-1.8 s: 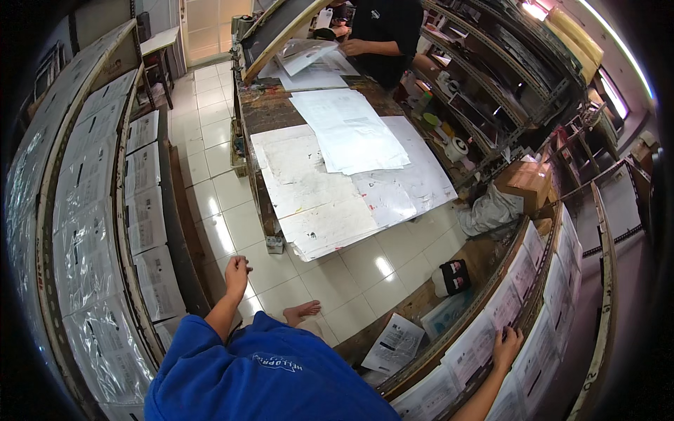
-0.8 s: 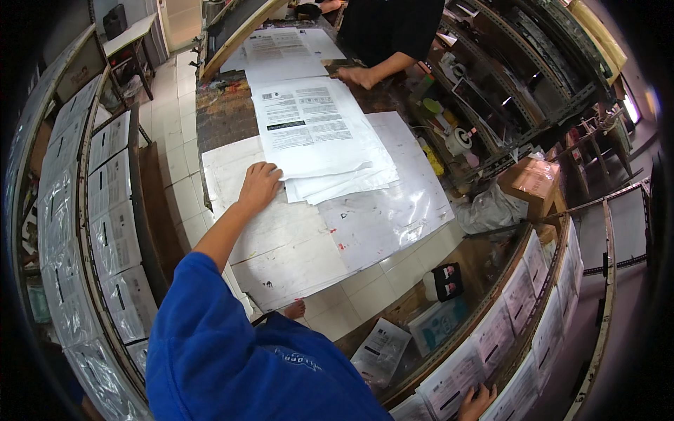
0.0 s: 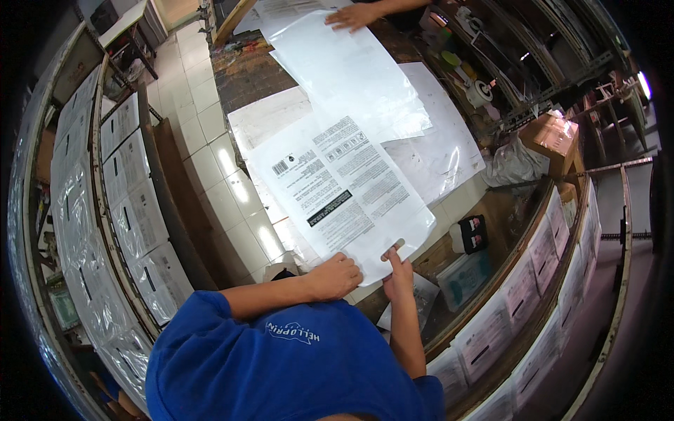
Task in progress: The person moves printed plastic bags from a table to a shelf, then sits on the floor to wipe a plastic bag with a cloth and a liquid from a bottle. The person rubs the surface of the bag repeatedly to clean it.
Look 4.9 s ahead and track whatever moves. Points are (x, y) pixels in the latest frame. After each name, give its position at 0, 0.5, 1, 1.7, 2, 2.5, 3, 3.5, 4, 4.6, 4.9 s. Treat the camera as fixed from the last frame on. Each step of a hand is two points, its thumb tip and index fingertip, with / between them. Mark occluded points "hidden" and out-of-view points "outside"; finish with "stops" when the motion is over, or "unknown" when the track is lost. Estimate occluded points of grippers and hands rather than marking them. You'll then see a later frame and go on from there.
white printed plastic bag: (339, 195) (353, 221) (481, 271) outside hidden hidden hidden hidden hidden hidden hidden
left hand: (354, 287)/(355, 281) (347, 311)/(351, 303) (331, 258)/(337, 256) (374, 267)/(376, 267) (385, 278)/(388, 278) (405, 295)/(405, 293) (411, 325)/(412, 325) (402, 346)/(403, 345) (404, 348)/(405, 348) (392, 250)/(398, 239) (323, 209)/(322, 188)
right hand: (390, 251)/(392, 246) (410, 268)/(414, 266) (508, 311)/(508, 312) unknown

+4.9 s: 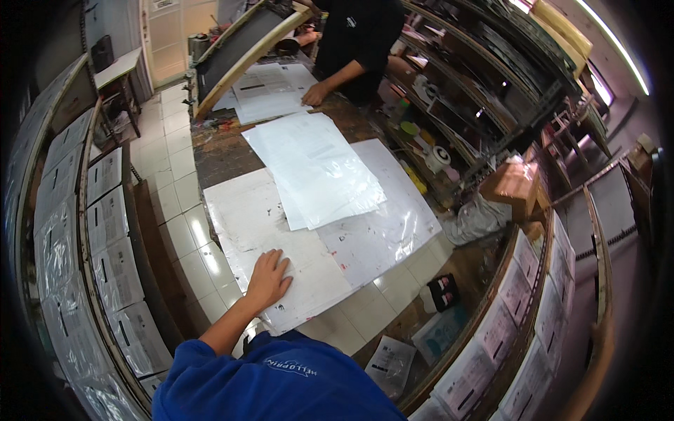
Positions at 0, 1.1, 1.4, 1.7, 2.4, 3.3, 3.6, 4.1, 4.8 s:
white printed plastic bag: (270, 86) (270, 86) (300, 168) (303, 203) (302, 242) (324, 261) (338, 263) (377, 269) (546, 312)
left hand: (289, 280)/(288, 260) (292, 240)/(287, 219) (321, 235)/(323, 208) (342, 280)/(340, 264) (357, 323)/(354, 321) (362, 344)/(362, 340) (364, 344)/(358, 341) (340, 322)/(343, 318) (340, 306)/(342, 304)
right hand: (598, 324)/(612, 302) (598, 329)/(609, 309) (595, 331)/(609, 309) (591, 332)/(609, 309) (563, 308)/(575, 294) (381, 300)/(384, 297) (394, 298)/(397, 295) (433, 295)/(435, 292) (596, 330)/(598, 324)

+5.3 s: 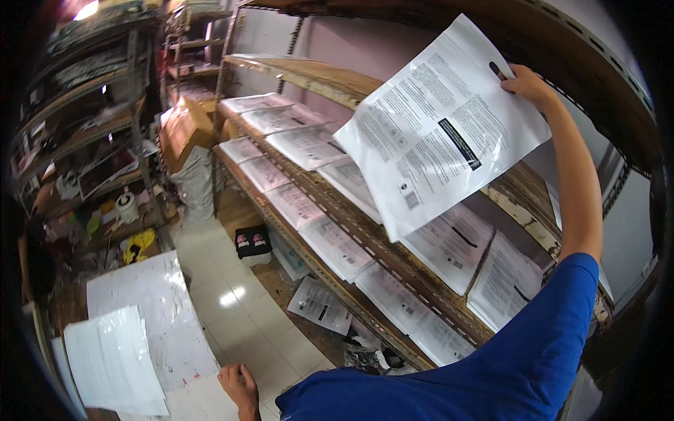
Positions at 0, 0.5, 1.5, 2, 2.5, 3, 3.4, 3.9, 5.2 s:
white printed plastic bag: (440, 132) (480, 166) (498, 171) stops
left hand: (243, 369)/(241, 368) (269, 352)/(267, 351) (309, 330)/(307, 329) (285, 338)/(283, 338) (218, 412)/(198, 411) outside (212, 414)/(193, 415) outside (209, 416)/(205, 414)
right hand: (504, 88)/(500, 81) (537, 124)/(532, 112) (522, 119)/(525, 102) (434, 87)/(404, 57) (225, 306)/(189, 304) (311, 346)/(310, 343) (331, 339)/(328, 334) (293, 356)/(290, 351) (275, 360)/(272, 358)

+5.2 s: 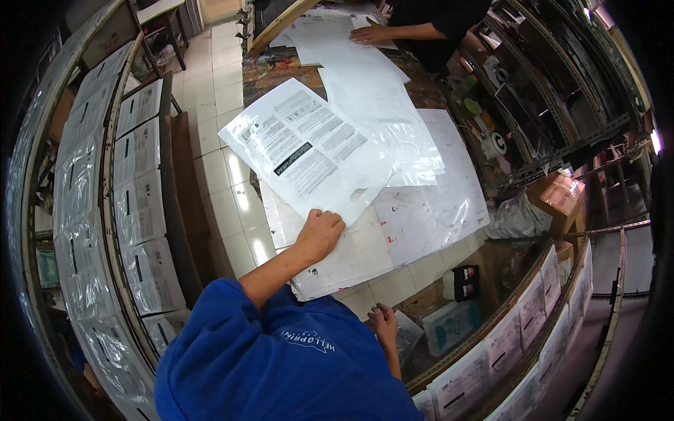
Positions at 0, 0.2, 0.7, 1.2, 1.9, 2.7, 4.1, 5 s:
white printed plastic bag: (305, 151) (325, 192) (346, 227) (376, 229) (601, 281) outside hidden hidden
left hand: (338, 235)/(340, 231) (360, 275)/(364, 272) (371, 318)/(376, 315) (382, 324)/(388, 320) (435, 288)/(439, 289) (477, 307)/(476, 306) (475, 298)/(474, 296) (379, 213)/(372, 186)
right hand: (377, 310)/(377, 305) (395, 292)/(390, 283) (397, 271)/(402, 269) (423, 271)/(426, 271) (642, 269)/(643, 262) unknown

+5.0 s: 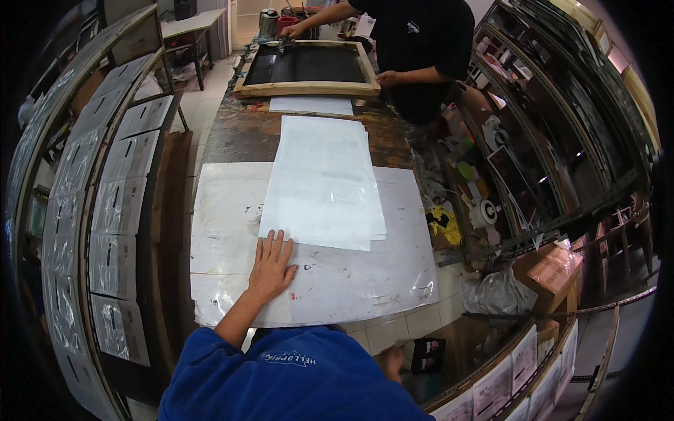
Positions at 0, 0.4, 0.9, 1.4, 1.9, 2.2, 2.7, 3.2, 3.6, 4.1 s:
white printed plastic bag: hidden hidden (313, 78) (313, 78) (313, 78) (313, 78) (288, 236) (284, 248) (344, 275) (405, 280)
left hand: (294, 268)/(289, 240) (311, 262)/(309, 236) (306, 261)/(308, 241) (307, 261)/(310, 249) (303, 255)/(307, 237) (279, 223)/(279, 203) (314, 315)/(312, 299) (324, 324)/(325, 319) (357, 331)/(363, 328) (416, 353)/(426, 351)
right hand: (398, 351)/(395, 349) (367, 360)/(367, 357) (362, 355)/(363, 353) (355, 368)/(356, 365) (358, 355)/(359, 353) (363, 361)/(363, 359) (354, 366)/(355, 363) (368, 333)/(364, 330) (391, 299)/(370, 297) (437, 288)/(441, 279)

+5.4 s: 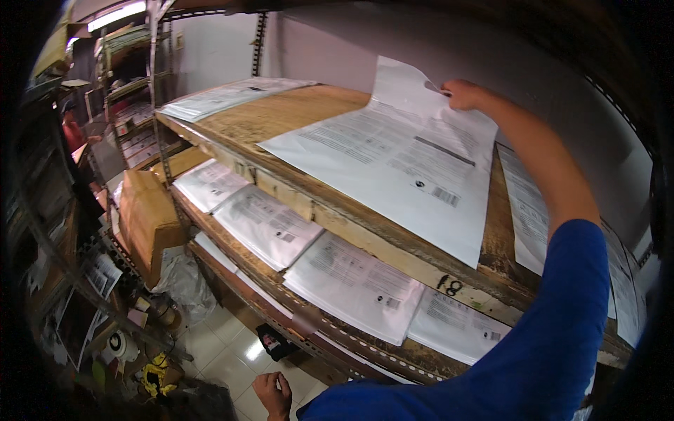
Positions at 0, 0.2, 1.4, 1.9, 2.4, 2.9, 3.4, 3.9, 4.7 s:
white printed plastic bag: (400, 158) (403, 166) (417, 165) (397, 174) (397, 174) hidden hidden hidden hidden
left hand: (282, 377)/(280, 376) (282, 379)/(280, 378) (281, 382)/(280, 381) (278, 386)/(277, 385) outside unknown
right hand: (456, 103)/(443, 94) (458, 107)/(443, 99) (457, 120)/(450, 107) (246, 82)/(210, 53) (89, 354)/(54, 340) outside (326, 416)/(326, 413) outside/(302, 420) (324, 408)/(319, 403)

